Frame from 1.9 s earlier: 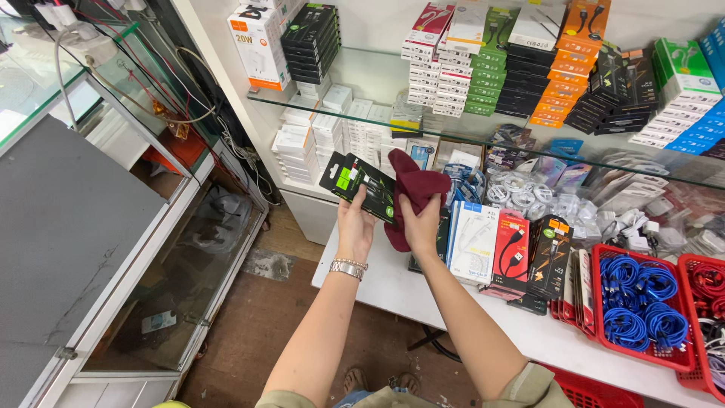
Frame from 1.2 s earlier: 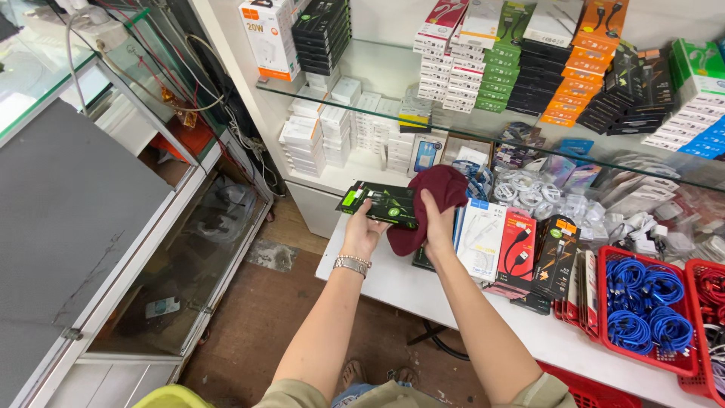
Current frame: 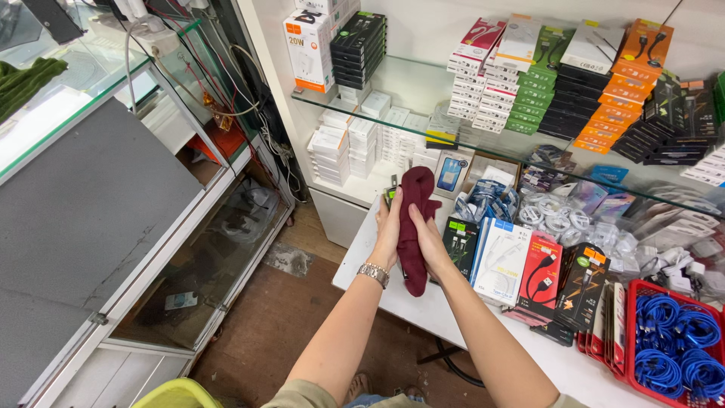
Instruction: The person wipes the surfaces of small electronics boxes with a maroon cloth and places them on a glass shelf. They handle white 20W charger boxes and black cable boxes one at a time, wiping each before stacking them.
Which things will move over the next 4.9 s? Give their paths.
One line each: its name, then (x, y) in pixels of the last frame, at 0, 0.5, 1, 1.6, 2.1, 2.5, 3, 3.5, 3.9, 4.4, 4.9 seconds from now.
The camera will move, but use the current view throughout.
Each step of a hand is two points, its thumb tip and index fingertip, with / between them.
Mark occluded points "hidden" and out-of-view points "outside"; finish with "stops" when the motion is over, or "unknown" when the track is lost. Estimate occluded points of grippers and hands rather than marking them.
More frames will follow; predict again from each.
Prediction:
maroon cloth: (416, 221) (440, 203) (411, 202) (421, 203) (406, 271) stops
black and green cable boxes: (393, 202) (409, 234) (372, 194) (394, 224) (373, 216) (387, 133) (376, 48) (354, 33) stops
left hand: (401, 193)/(383, 194) (412, 197)/(416, 202) (392, 188)/(356, 193) (381, 202)/(401, 209) (365, 202)/(364, 199) (361, 148)/(359, 142) (348, 64)/(344, 59) (353, 78)/(342, 46) (363, 91)/(349, 56) (408, 159)/(403, 140) (433, 225)/(426, 207)
right hand: (413, 207)/(410, 205) (429, 192)/(433, 184) (396, 224)/(418, 202) (413, 207)/(424, 194) (392, 223)/(384, 223) (388, 146)/(402, 137) (376, 61)/(394, 56) (360, 66)/(368, 48) (370, 68)/(376, 58) (414, 138)/(411, 133) (445, 210)/(441, 204)

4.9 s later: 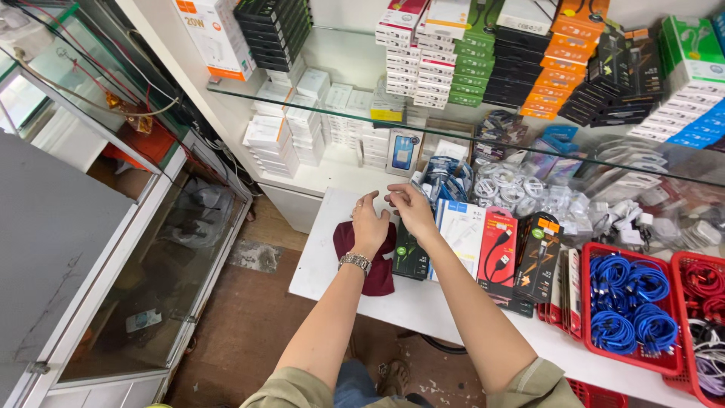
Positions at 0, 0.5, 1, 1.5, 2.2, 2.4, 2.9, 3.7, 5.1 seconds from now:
maroon cloth: (367, 258) (364, 253) (399, 239) (453, 220) (452, 224) (456, 227) (466, 220) (417, 190) (408, 229)
black and green cable boxes: (411, 252) (411, 252) (411, 252) (411, 252) (422, 243) (420, 243) (424, 224) (389, 247) (354, 218)
left hand: (385, 212)/(375, 192) (376, 263)/(377, 238) (405, 203)/(403, 194) (414, 236)/(401, 236) (421, 243)/(401, 231) (427, 239)/(409, 231) (419, 220)/(418, 214) (386, 215)/(381, 202) (366, 185)/(368, 174)
right hand: (394, 195)/(389, 189) (414, 209)/(409, 203) (389, 227)/(406, 193) (454, 210)/(480, 191) (452, 215)/(479, 195) (457, 217)/(484, 196) (465, 212)/(488, 193) (417, 199)/(427, 187) (414, 193)/(414, 187)

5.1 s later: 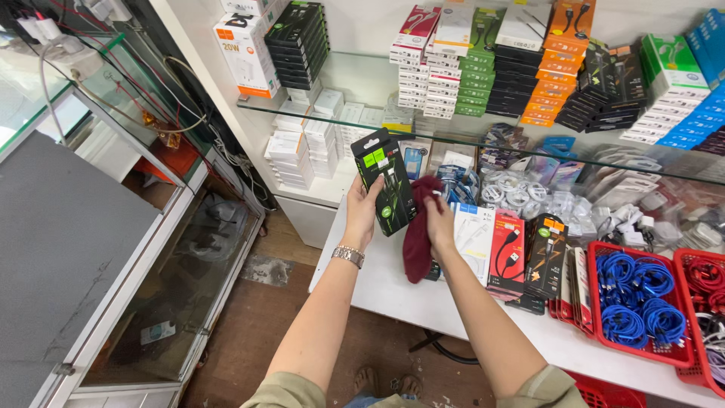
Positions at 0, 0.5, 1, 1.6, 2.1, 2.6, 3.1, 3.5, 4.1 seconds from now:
maroon cloth: (420, 230) (419, 221) (390, 212) (402, 250) (420, 217) (408, 223) (403, 217) (416, 223) (417, 207)
black and green cable boxes: (385, 182) (359, 201) (354, 210) (375, 204) (370, 209) (363, 205) (352, 213) (366, 208) (383, 215)
left hand: (385, 182)/(386, 173) (342, 199)/(342, 192) (351, 212)/(351, 204) (368, 194)/(351, 183) (405, 209)/(406, 186) (396, 214)/(400, 194) (387, 219)/(384, 201) (401, 225)/(399, 201) (391, 211)/(391, 196)
right hand: (427, 193)/(427, 190) (421, 207)/(430, 194) (386, 214)/(388, 193) (386, 218)/(387, 212) (427, 181)/(410, 178) (425, 187)/(410, 187) (413, 191)/(419, 187) (405, 197)/(406, 191) (427, 189)/(435, 185)

